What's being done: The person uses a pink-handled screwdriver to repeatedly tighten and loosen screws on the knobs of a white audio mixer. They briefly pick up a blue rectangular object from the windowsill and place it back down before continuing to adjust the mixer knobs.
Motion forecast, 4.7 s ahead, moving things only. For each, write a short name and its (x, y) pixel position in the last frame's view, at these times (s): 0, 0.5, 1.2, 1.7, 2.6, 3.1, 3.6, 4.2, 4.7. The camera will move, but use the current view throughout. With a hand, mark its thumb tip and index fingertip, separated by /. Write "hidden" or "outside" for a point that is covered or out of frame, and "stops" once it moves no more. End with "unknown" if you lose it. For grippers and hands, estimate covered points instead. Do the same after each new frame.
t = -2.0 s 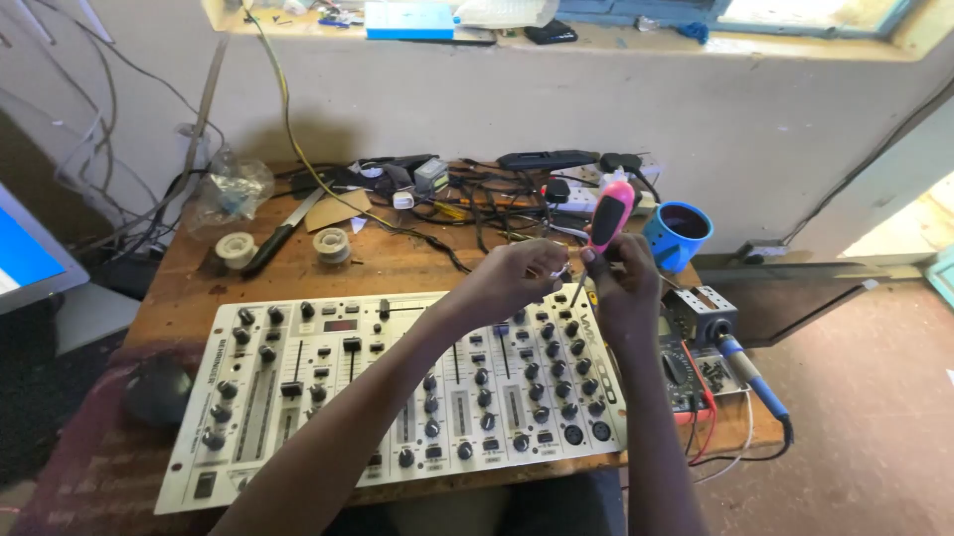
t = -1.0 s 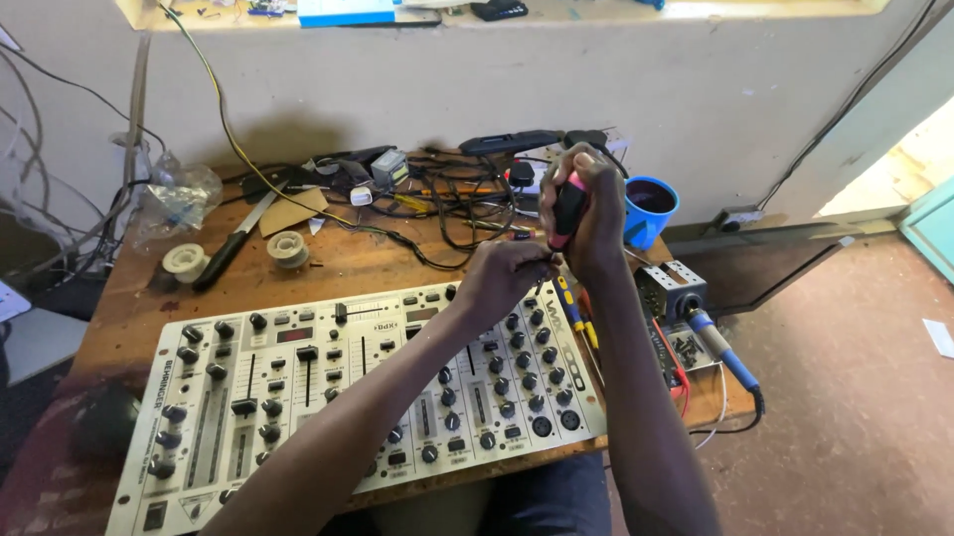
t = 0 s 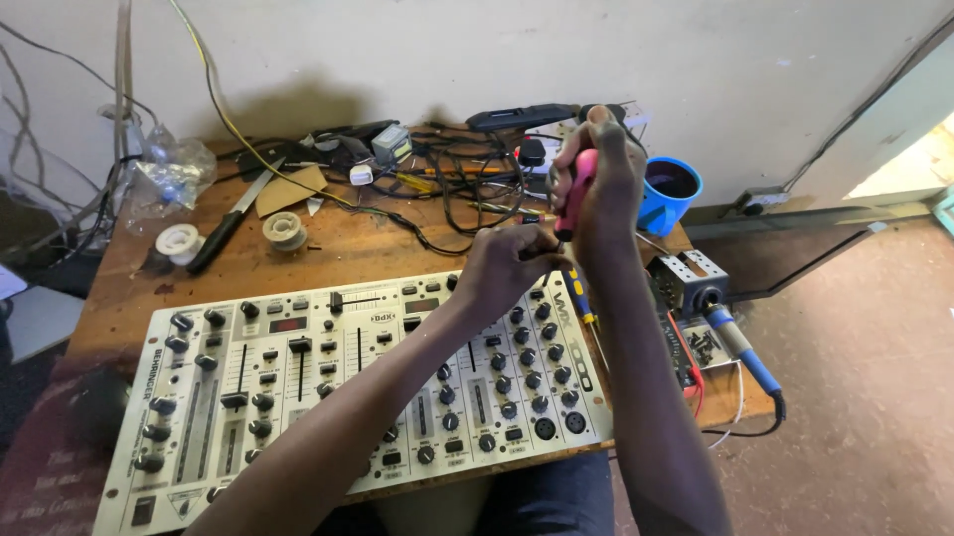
pink and black screwdriver: (572, 203) (566, 206) (552, 201) (548, 205) (548, 198) (557, 198) (566, 203) (554, 197) (555, 193)
left hand: (568, 262)/(562, 255) (555, 258)/(552, 256) (548, 259)/(533, 255) (547, 263)/(537, 258) (550, 264)/(546, 247) (544, 263)/(544, 252) (524, 289)/(524, 282) (533, 291)/(519, 285) (526, 294)/(515, 289)
right hand: (601, 114)/(558, 159) (583, 130)/(558, 161) (561, 139)/(551, 143) (575, 144)/(549, 145) (566, 175)/(566, 121) (517, 213)/(537, 159) (533, 213)/(556, 186) (556, 207)/(565, 159) (560, 212)/(563, 159)

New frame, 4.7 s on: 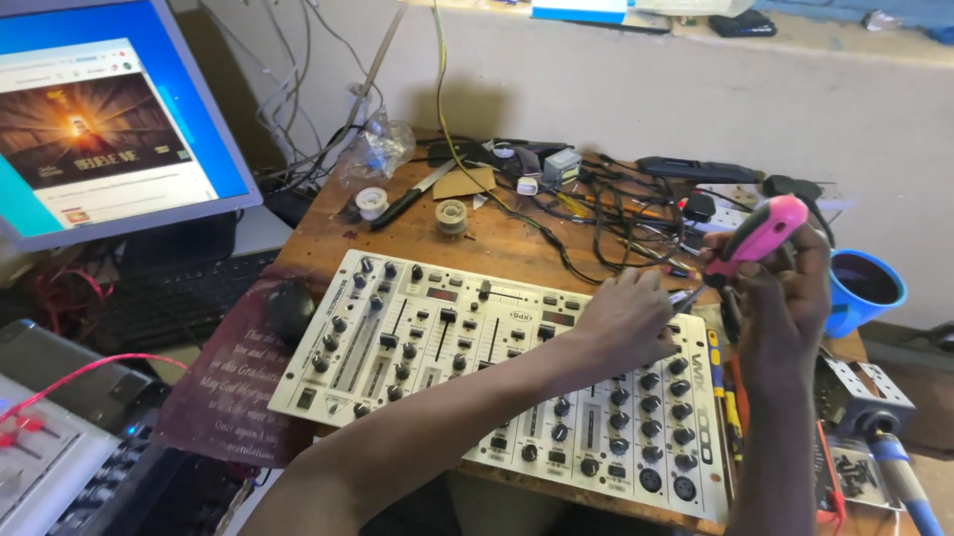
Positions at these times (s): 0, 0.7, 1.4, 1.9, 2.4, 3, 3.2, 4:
pink and black screwdriver: (745, 250) (726, 242) (579, 350) (573, 350) (572, 347) (612, 325) (615, 325) (618, 331)
left hand: (665, 339)/(654, 330) (567, 334)/(584, 327) (514, 356)/(520, 349) (518, 359)/(525, 352) (522, 324)/(524, 319) (541, 274)/(548, 267) (544, 281)/(551, 272) (567, 299)/(571, 300)
right hand: (746, 269)/(765, 220) (716, 255)/(757, 196) (574, 367)/(574, 325) (563, 367)/(571, 325) (567, 370)/(571, 327) (603, 339)/(615, 303) (601, 338)/(621, 304) (597, 345)/(597, 317)

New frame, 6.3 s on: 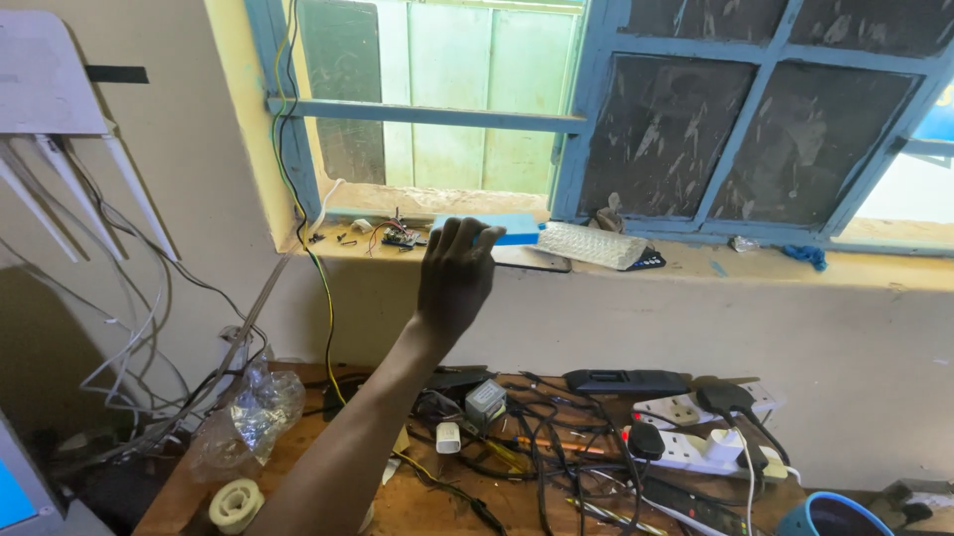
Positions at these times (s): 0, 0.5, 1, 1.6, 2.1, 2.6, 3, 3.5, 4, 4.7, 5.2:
pink and black screwdriver: hidden outside outside outside outside outside outside (610, 519) outside outside (504, 488)
blue rectangular case: (489, 229) outside outside outside outside outside outside (501, 307) (494, 275) (556, 423) (554, 425)
left hand: (480, 246)/(501, 235) outside/(499, 496) outside outside outside outside outside (472, 317)/(452, 298) (442, 263)/(444, 255) (537, 417)/(510, 402) outside/(463, 515)

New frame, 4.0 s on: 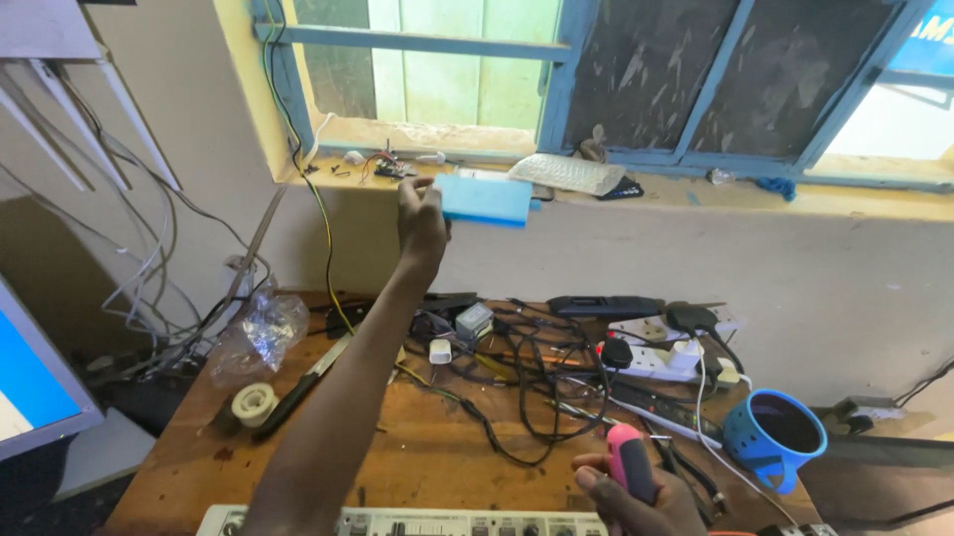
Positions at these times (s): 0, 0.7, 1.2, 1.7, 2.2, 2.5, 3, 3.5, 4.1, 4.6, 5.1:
pink and black screwdriver: (634, 473) (576, 451) (491, 385) (469, 401) (495, 415) (537, 508) outside outside outside (725, 505) (707, 474)
blue rectangular case: (483, 199) (539, 338) stops
left hand: (434, 188)/(436, 182) (522, 333)/(498, 322) (454, 430)/(454, 410) (461, 415)/(475, 423) (465, 434)/(468, 443) (462, 454)/(475, 460) (452, 454)/(481, 456) (461, 448)/(485, 451) outside/(641, 521) (659, 535)/(679, 524) (656, 528)/(672, 521)
right hand: (585, 465)/(576, 469) (548, 482)/(537, 463) (470, 413)/(468, 405) (472, 447)/(464, 441) (481, 460)/(476, 443) (480, 520)/(500, 494) outside/(572, 530) outside/(649, 521) (810, 529)/(702, 481) (791, 484)/(699, 454) (756, 428)/(681, 443)

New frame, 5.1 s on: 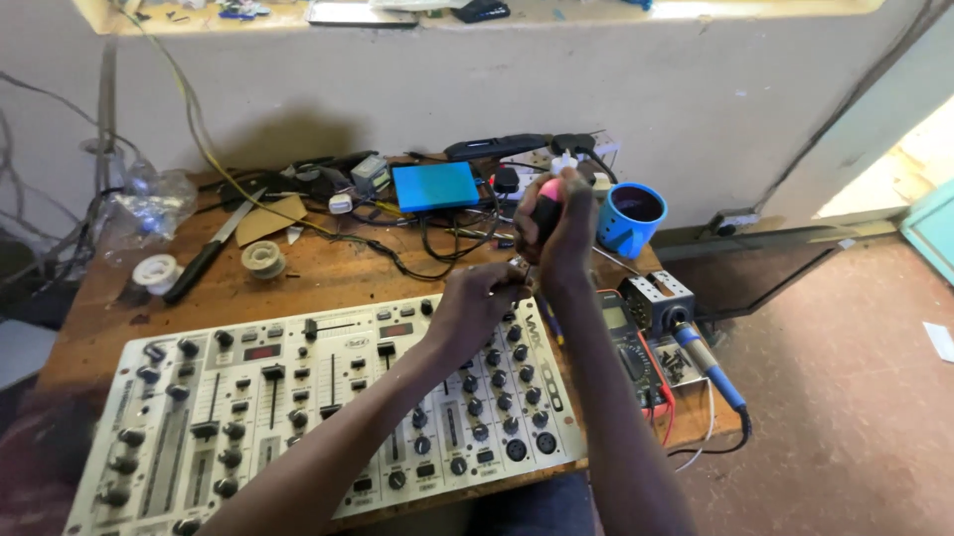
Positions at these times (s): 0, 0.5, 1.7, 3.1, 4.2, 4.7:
pink and black screwdriver: (544, 220) (550, 228) (568, 222) (578, 223) (537, 224) (551, 232)
left hand: (524, 289)/(534, 279) (541, 293)/(533, 279) (518, 311)/(521, 297) (528, 305)/(514, 287) (379, 285)/(373, 291) (373, 298)/(374, 295)
right hand: (573, 170)/(525, 204) (571, 154)/(521, 201) (537, 209)/(550, 177) (541, 216)/(560, 185) (499, 220)/(515, 191) (514, 223)/(531, 195)

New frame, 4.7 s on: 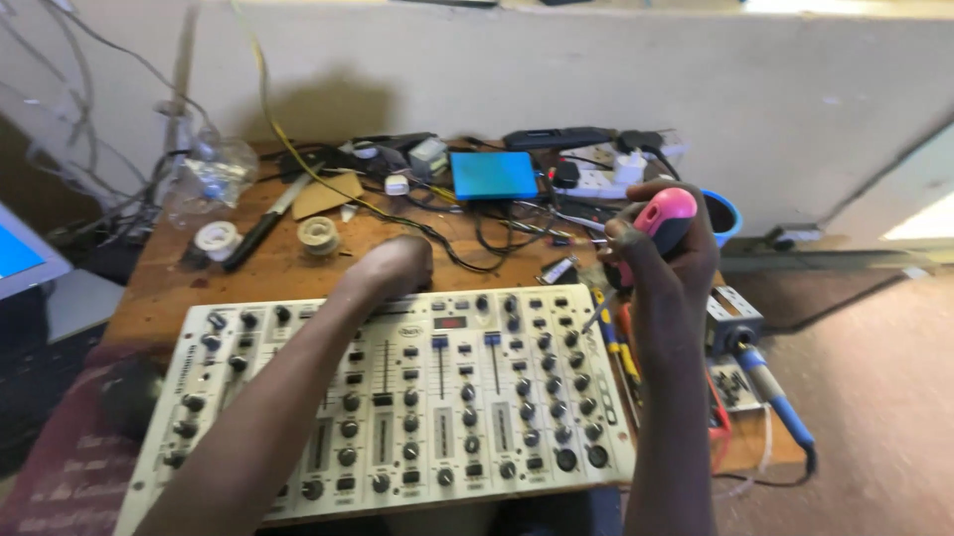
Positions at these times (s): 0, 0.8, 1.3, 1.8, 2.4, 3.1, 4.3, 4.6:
pink and black screwdriver: (648, 237) (703, 350) (710, 365) (692, 368) (703, 372) (712, 350) (679, 354) (672, 354)
left hand: (425, 280)/(425, 277) (624, 405)/(646, 399) (627, 405)/(648, 407) (634, 416)/(634, 405) (655, 426)/(642, 402) (641, 416)/(652, 390) (432, 275)/(419, 267) (435, 279)/(420, 267)
right hand: (610, 223)/(629, 195) (662, 340)/(683, 312) (666, 356)/(681, 314) (747, 332)/(676, 294) (769, 404)/(713, 286) (673, 340)/(703, 298) (639, 353)/(673, 312) (633, 355)/(663, 313)

